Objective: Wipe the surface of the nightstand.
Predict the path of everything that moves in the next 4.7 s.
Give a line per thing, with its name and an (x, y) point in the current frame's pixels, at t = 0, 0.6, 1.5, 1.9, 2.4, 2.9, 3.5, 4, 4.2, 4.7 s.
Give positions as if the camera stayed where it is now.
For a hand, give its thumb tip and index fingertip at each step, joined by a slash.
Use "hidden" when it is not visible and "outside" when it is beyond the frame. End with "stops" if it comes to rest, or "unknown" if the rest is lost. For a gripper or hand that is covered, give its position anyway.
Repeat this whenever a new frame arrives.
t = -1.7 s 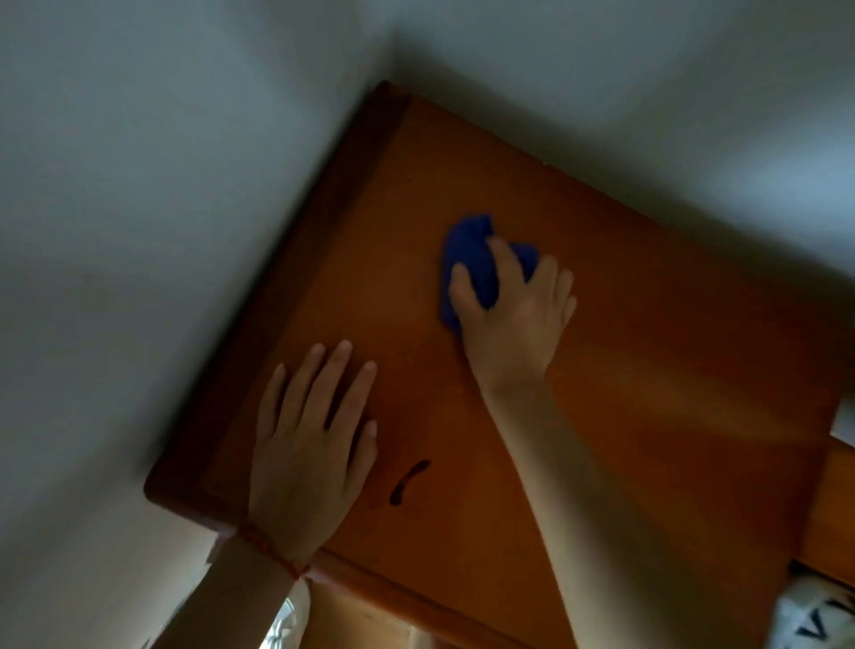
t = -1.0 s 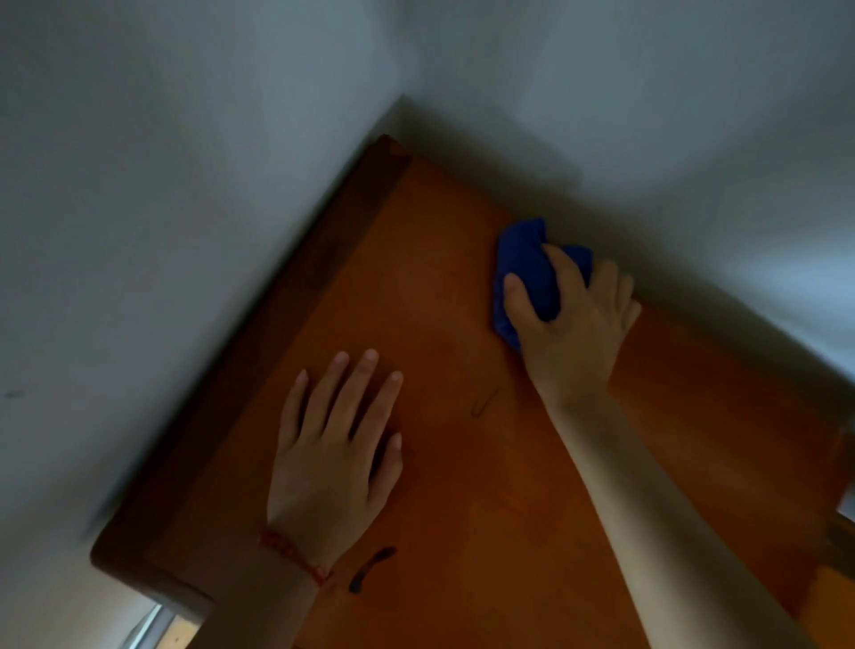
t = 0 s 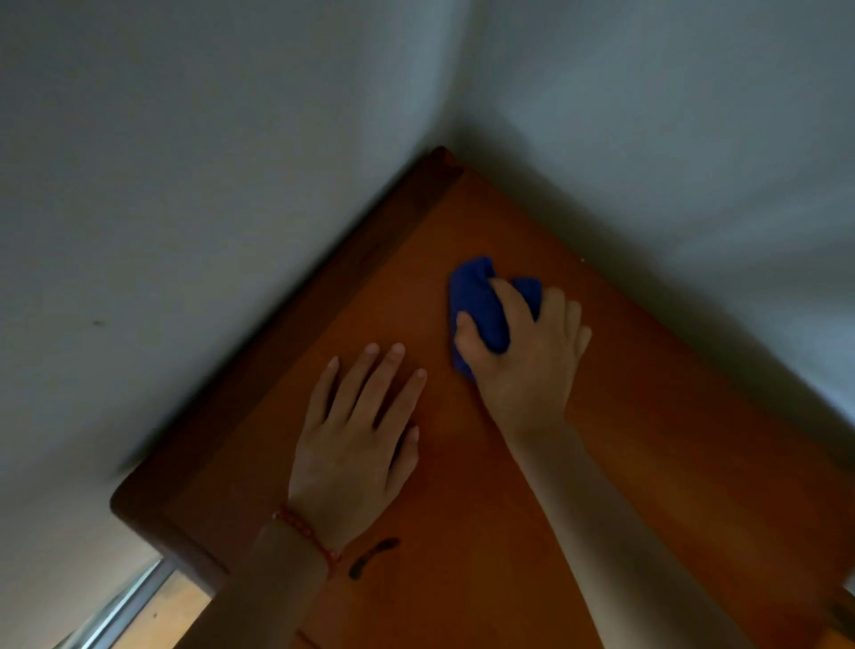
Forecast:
blue cleaning cloth: (486, 310) (438, 218) (396, 347) (376, 401) (356, 368) (358, 276) (310, 335) (278, 384) (276, 382) (274, 509)
left hand: (413, 416)/(415, 364) (354, 450)/(339, 389) (306, 506)/(282, 449) (290, 530)/(259, 474) (288, 530)/(258, 474) (312, 519)/(274, 464) (337, 511)/(295, 461) (278, 558)/(226, 511) (255, 574)/(204, 522) (230, 586)/(173, 540)
right hand: (463, 309)/(493, 282) (414, 216)/(449, 183) (365, 347)/(398, 303) (343, 411)/(375, 363) (325, 380)/(353, 326) (333, 280)/(359, 235) (286, 351)/(301, 302) (252, 400)/(267, 341) (242, 408)/(274, 349) (242, 528)/(269, 466)

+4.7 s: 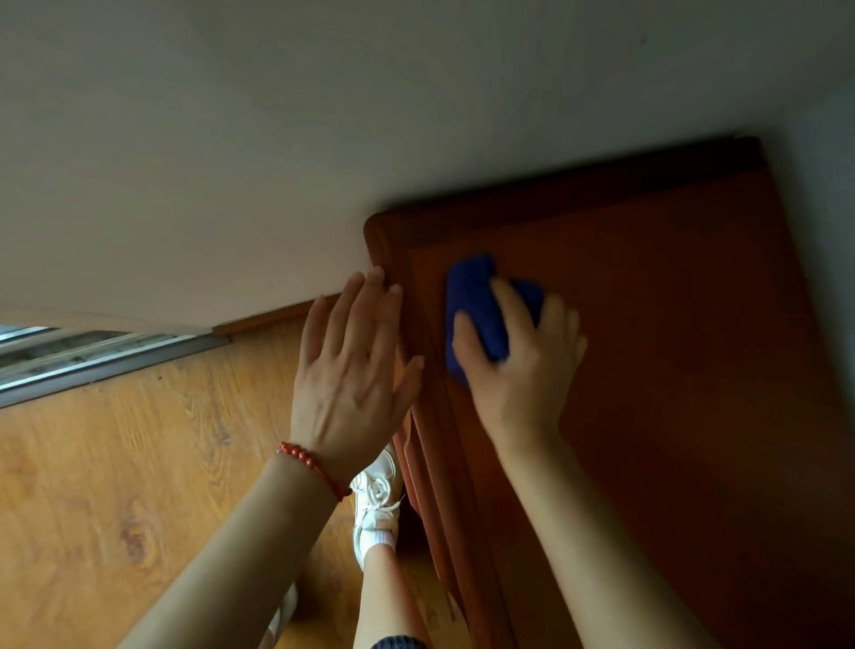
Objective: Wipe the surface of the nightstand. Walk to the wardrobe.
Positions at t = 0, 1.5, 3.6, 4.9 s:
blue cleaning cloth: (484, 312) (448, 388) hidden hidden
left hand: (417, 345)/(385, 283) (164, 498)/(150, 418) unknown
right hand: (464, 305)/(490, 280) (412, 405)/(448, 354) unknown

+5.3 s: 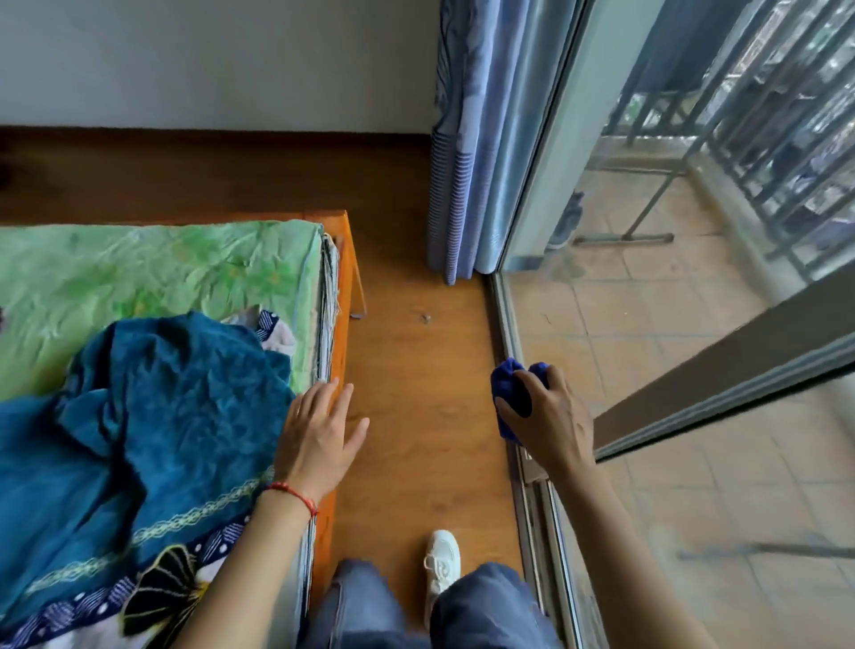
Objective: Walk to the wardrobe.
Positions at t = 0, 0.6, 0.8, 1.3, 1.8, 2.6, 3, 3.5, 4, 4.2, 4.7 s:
blue cleaning cloth: (513, 393) (450, 227) (425, 176) (403, 100) (377, 42) outside outside outside outside outside outside
left hand: (361, 417)/(341, 402) (334, 244)/(322, 246) (316, 192)/(306, 195) (315, 119)/(306, 127) (303, 57)/(292, 69) (202, 47)/(180, 38) (130, 35)/(107, 38) (40, 37)/(17, 43) outside outside outside
right hand: (503, 403)/(518, 384) (442, 233)/(454, 223) (417, 181)/(427, 165) (396, 107)/(404, 94) (371, 48)/(379, 41) outside outside outside outside outside outside

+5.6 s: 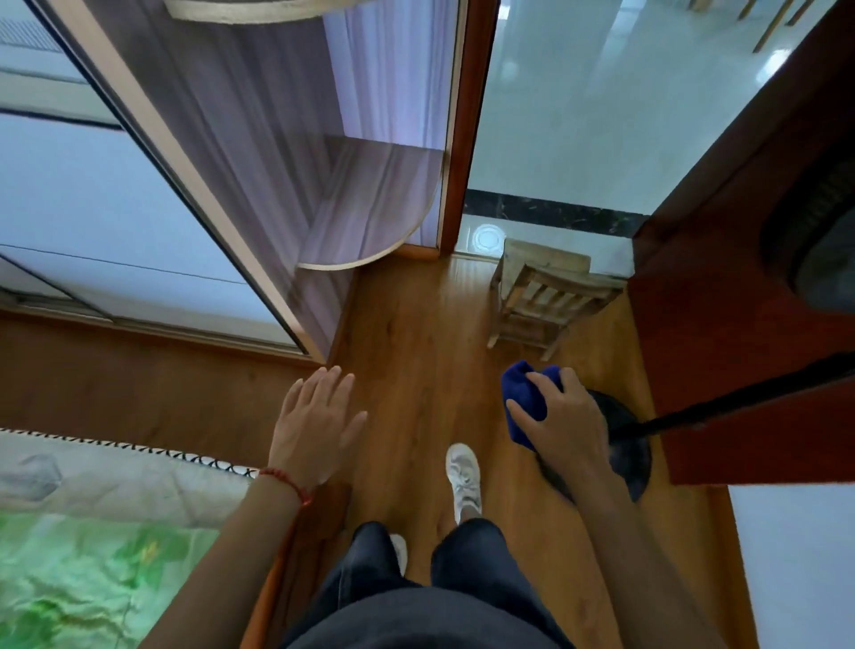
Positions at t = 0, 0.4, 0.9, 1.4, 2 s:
blue cleaning cloth: (526, 396) (521, 277) (419, 222) (382, 211) (347, 232)
left hand: (364, 405)/(339, 397) (366, 327)/(340, 331) (309, 263)/(292, 291) (311, 257)/(290, 267) (307, 284)/(284, 290)
right hand: (511, 403)/(531, 380) (511, 288)/(519, 264) (409, 225)/(414, 207) (373, 212)/(376, 200) (342, 234)/(345, 226)

